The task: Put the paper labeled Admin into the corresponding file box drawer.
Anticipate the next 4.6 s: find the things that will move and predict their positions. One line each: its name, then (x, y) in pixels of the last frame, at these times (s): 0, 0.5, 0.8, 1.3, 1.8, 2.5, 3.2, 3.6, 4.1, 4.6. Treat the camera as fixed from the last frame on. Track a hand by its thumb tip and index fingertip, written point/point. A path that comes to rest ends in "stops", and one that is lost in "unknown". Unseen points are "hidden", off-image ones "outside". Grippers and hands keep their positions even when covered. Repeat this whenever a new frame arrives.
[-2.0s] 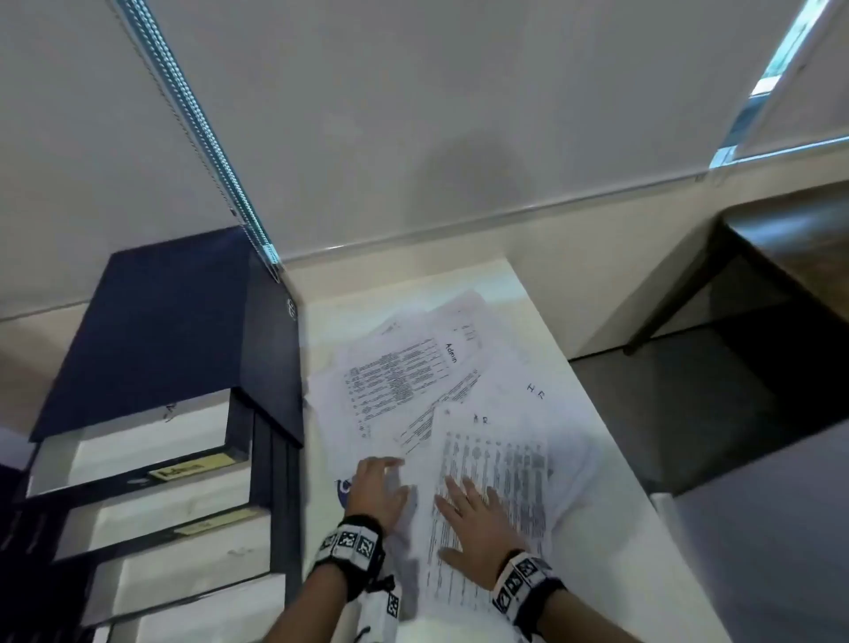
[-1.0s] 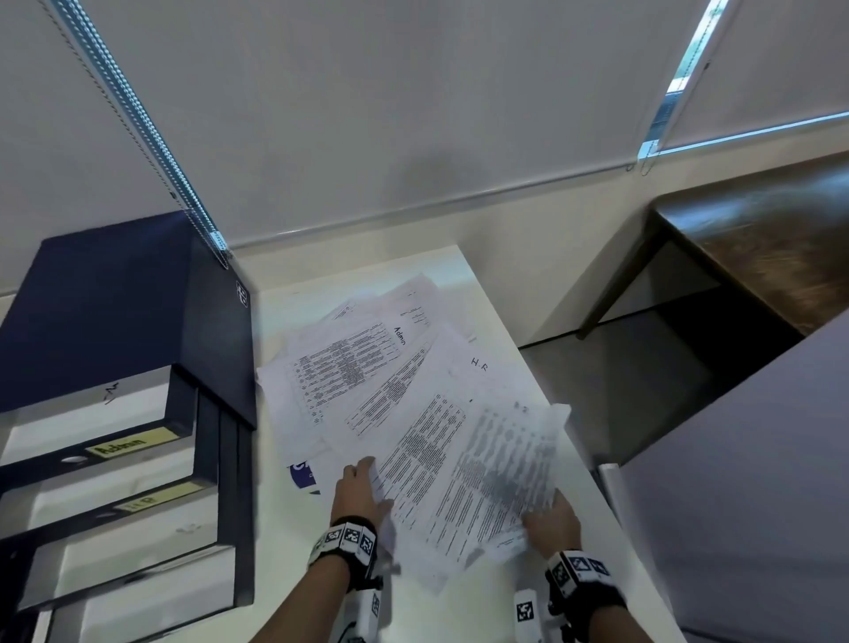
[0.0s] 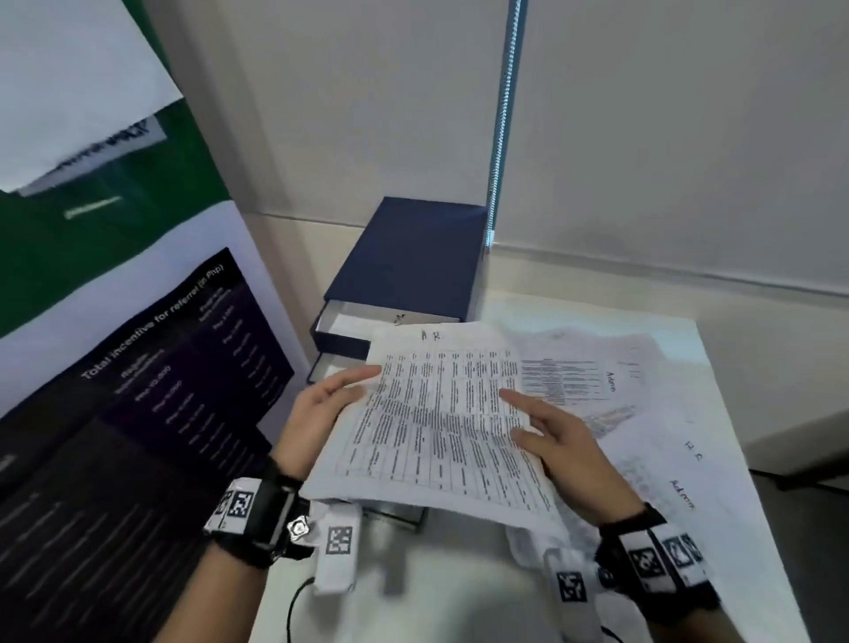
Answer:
printed sheet labeled HR: (435, 422) (367, 418) (371, 396) (392, 387) (358, 381) stops
printed sheet labeled Admin: (663, 510) (663, 510) (663, 510) (663, 510) (581, 545) (596, 573) (622, 551) (667, 462) (437, 383) (356, 380)
left hand: (362, 394)/(380, 378) (278, 406)/(293, 401) (310, 394)/(312, 381) (385, 387)/(385, 395) (542, 477)/(546, 460) (561, 538)/(542, 496) (568, 513)/(549, 481) (565, 471)/(532, 420) (398, 399)/(395, 387) (277, 383)/(284, 351)
right hand: (512, 432)/(500, 392) (411, 431)/(408, 408) (385, 441)/(389, 414) (479, 422)/(475, 417) (591, 556)/(590, 547) (670, 561)/(723, 553) (715, 537)/(708, 557) (687, 430)/(680, 462) (501, 315)/(533, 271) (405, 381)/(400, 365)

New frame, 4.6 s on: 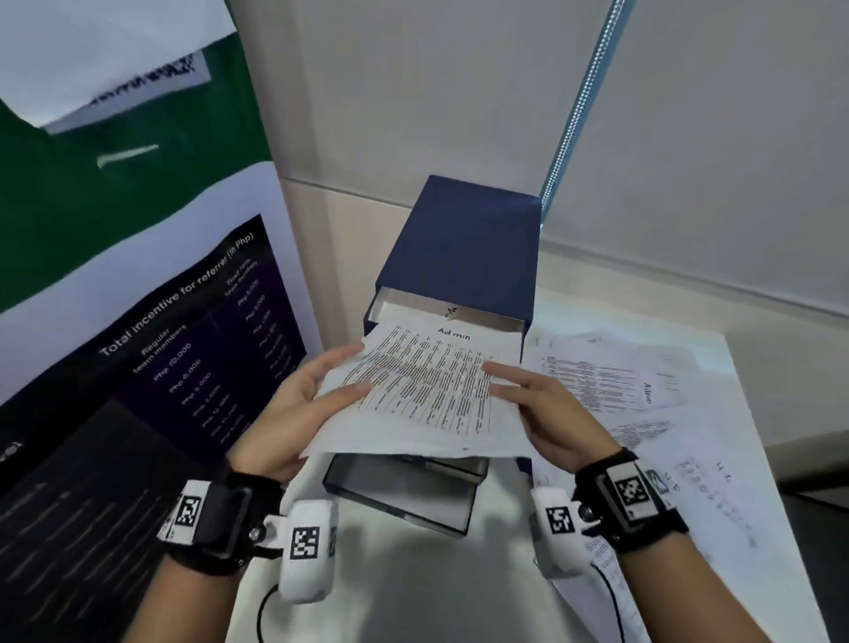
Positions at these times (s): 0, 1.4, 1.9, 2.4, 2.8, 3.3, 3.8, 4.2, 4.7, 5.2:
printed sheet labeled Admin: (424, 382) (441, 320) (449, 324) stops
bunch of sheets labeled HR: (670, 510) (655, 528) (637, 563) (657, 570) (680, 595) (636, 614) (693, 517) (628, 459) (441, 509) (416, 431)
left hand: (364, 389)/(365, 349) (505, 325)/(511, 319) (588, 514)/(578, 484) (620, 518)/(605, 490) (674, 542)/(620, 501) (622, 532)/(610, 510) (651, 476)/(650, 466) (598, 415)/(573, 371) (393, 443)/(389, 400) (352, 441)/(360, 419)
right hand: (495, 393)/(482, 372) (643, 484)/(653, 481) (686, 571)/(732, 563) (689, 570)/(700, 584) (727, 602)/(738, 605) (693, 625)/(700, 642) (762, 524)/(764, 530) (707, 454)/(717, 426) (511, 510)/(494, 469) (472, 443)/(467, 417)

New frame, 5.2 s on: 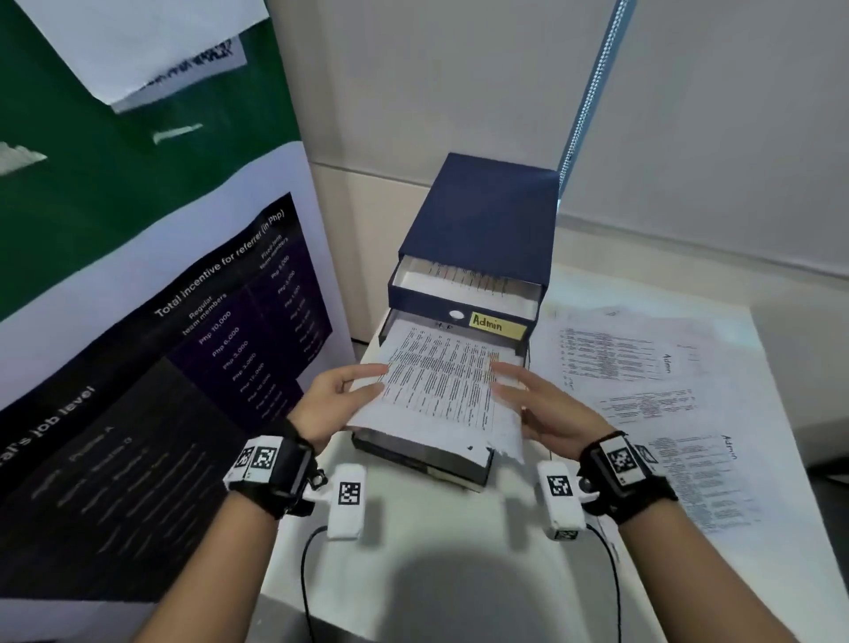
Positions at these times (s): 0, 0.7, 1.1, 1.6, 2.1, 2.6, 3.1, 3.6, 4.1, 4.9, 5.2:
bunch of sheets labeled HR: (438, 384) (458, 341) (465, 342) stops
bunch of sheets labeled Admin: (690, 477) (690, 477) (656, 480) (624, 502) (630, 510) (662, 524) (634, 547) (707, 429) (654, 425) (461, 324) (455, 308)
left hand: (380, 387)/(386, 369) (426, 329)/(411, 315) (548, 401)/(555, 392) (597, 439)/(593, 412) (625, 458)/(616, 448) (614, 492)/(607, 448) (643, 500)/(623, 475) (685, 420)/(677, 409) (608, 412)/(595, 413) (393, 328)/(393, 302) (392, 313)/(395, 296)
right hand: (490, 390)/(485, 368) (520, 364)/(510, 361) (614, 496)/(634, 472) (691, 520)/(740, 522) (686, 523)/(705, 528) (774, 592)/(791, 591) (712, 571)/(733, 556) (799, 475)/(814, 452) (721, 469)/(721, 456) (520, 333)/(515, 317) (510, 345)/(505, 326)

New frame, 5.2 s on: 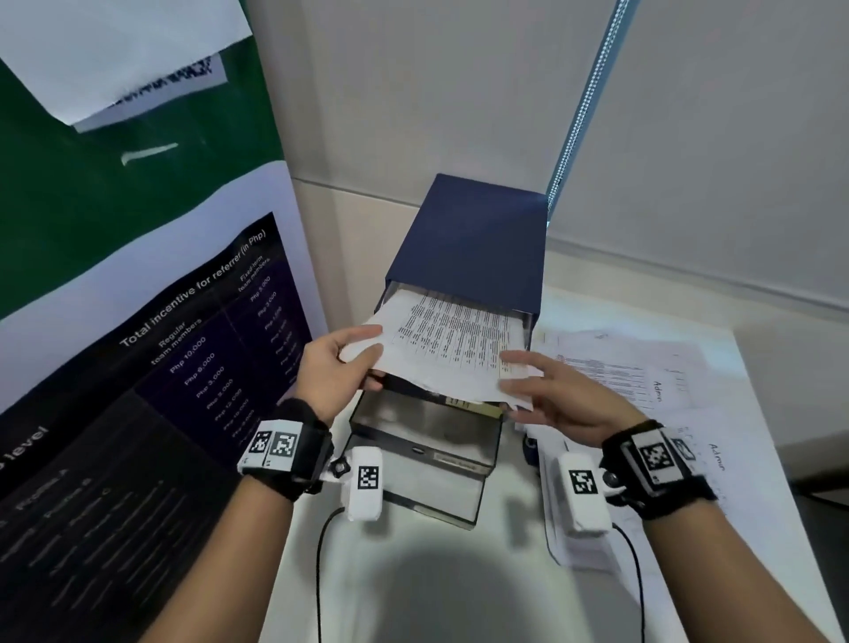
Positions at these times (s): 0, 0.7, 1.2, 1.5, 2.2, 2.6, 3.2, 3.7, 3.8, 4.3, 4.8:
bunch of sheets labeled Admin: (444, 338) (462, 320) (453, 317) stops
bunch of sheets labeled Admin: (677, 464) (677, 464) (607, 516) (617, 522) (632, 592) (640, 555) (638, 554) (654, 542) (655, 521) (685, 448) (600, 421)
left hand: (378, 347)/(381, 329) (439, 312)/(427, 317) (584, 468)/(582, 448) (608, 498)/(597, 470) (619, 494)/(590, 450) (633, 522)/(611, 489) (610, 476)/(601, 452) (636, 508)/(620, 491) (669, 501)/(619, 454) (667, 456)/(637, 430) (591, 373)/(573, 356)
right hand: (502, 383)/(497, 361) (583, 376)/(582, 377) (659, 553)/(648, 551) (702, 537)/(750, 539) (715, 567)/(724, 536) (733, 555)/(750, 540) (740, 561)/(749, 547) (749, 534)/(741, 529) (753, 517)/(747, 507) (742, 496)/(735, 498) (692, 442)/(720, 397)

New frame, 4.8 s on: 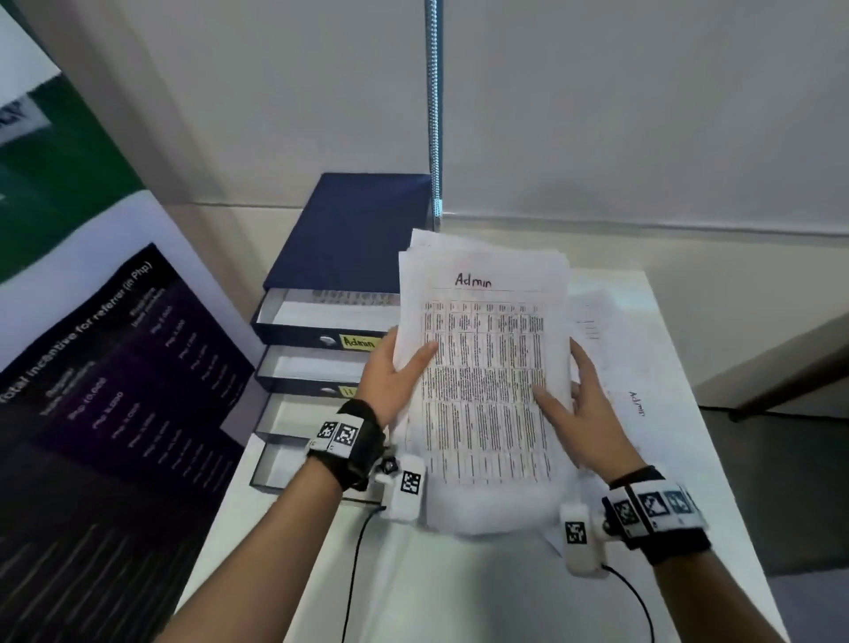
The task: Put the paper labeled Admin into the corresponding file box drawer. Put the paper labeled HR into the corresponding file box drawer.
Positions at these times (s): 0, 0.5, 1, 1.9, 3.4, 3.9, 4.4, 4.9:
bunch of sheets labeled Admin: (484, 384) (367, 386) (330, 354) (358, 323) (310, 319) stops
printed sheet labeled Admin: (624, 404) (624, 404) (624, 404) (624, 404) (555, 416) (552, 463) (587, 468) (513, 357)
left hand: (433, 342)/(426, 329) (285, 402)/(286, 370) (193, 371)/(209, 334) (271, 308)/(268, 295) (382, 311)/(389, 308) (508, 446)/(504, 427) (554, 442)/(543, 437) (444, 335)/(418, 296)
right hand: (536, 388)/(563, 340) (391, 374)/(383, 356) (324, 346)/(313, 348) (362, 317)/(370, 313) (533, 386)/(541, 387) (591, 487)/(598, 476) (615, 489)/(655, 482) (567, 366)/(564, 330)

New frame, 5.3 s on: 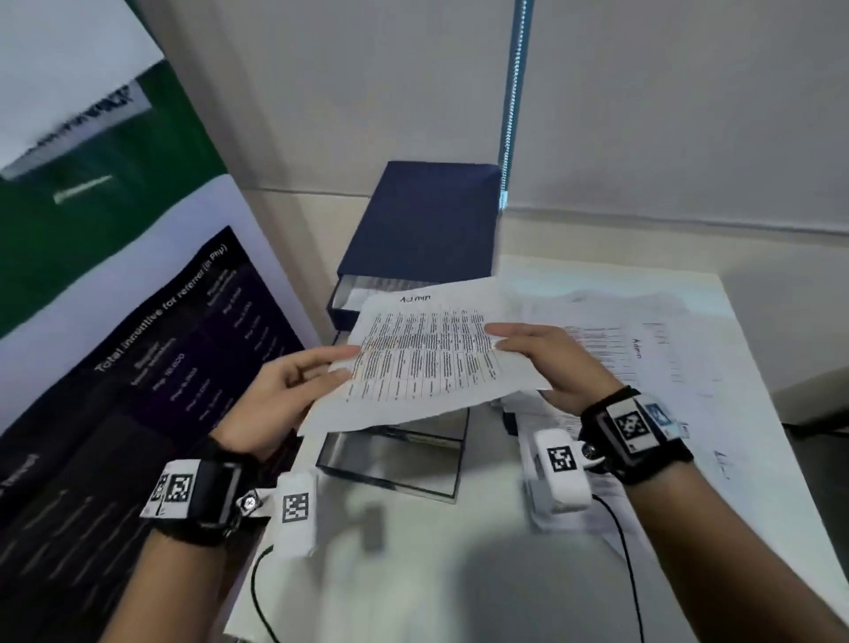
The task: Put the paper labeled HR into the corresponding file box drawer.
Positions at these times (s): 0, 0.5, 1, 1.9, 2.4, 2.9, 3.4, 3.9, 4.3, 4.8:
printed sheet labeled Admin: (424, 351) (388, 322) (411, 302) (389, 304) stops
pair of sheets labeled Admin: (597, 351) (597, 351) (597, 351) (579, 398) (605, 398) (627, 438) (623, 438) (603, 450) (609, 350) (479, 328)
left hand: (351, 375)/(359, 352) (309, 343)/(317, 330) (380, 305)/(375, 310) (535, 417)/(523, 379) (551, 430)/(538, 402) (524, 392)/(512, 390) (575, 444)/(561, 399) (578, 446)/(546, 412) (551, 396)/(537, 377) (409, 317)/(398, 288)
right hand: (503, 349)/(487, 334) (448, 313)/(451, 303) (503, 310)/(499, 300) (636, 436)/(645, 441) (624, 423)/(646, 440) (652, 473)/(666, 488) (644, 465)/(649, 470) (628, 459)/(636, 463) (658, 365)/(665, 369) (539, 323)/(569, 269)

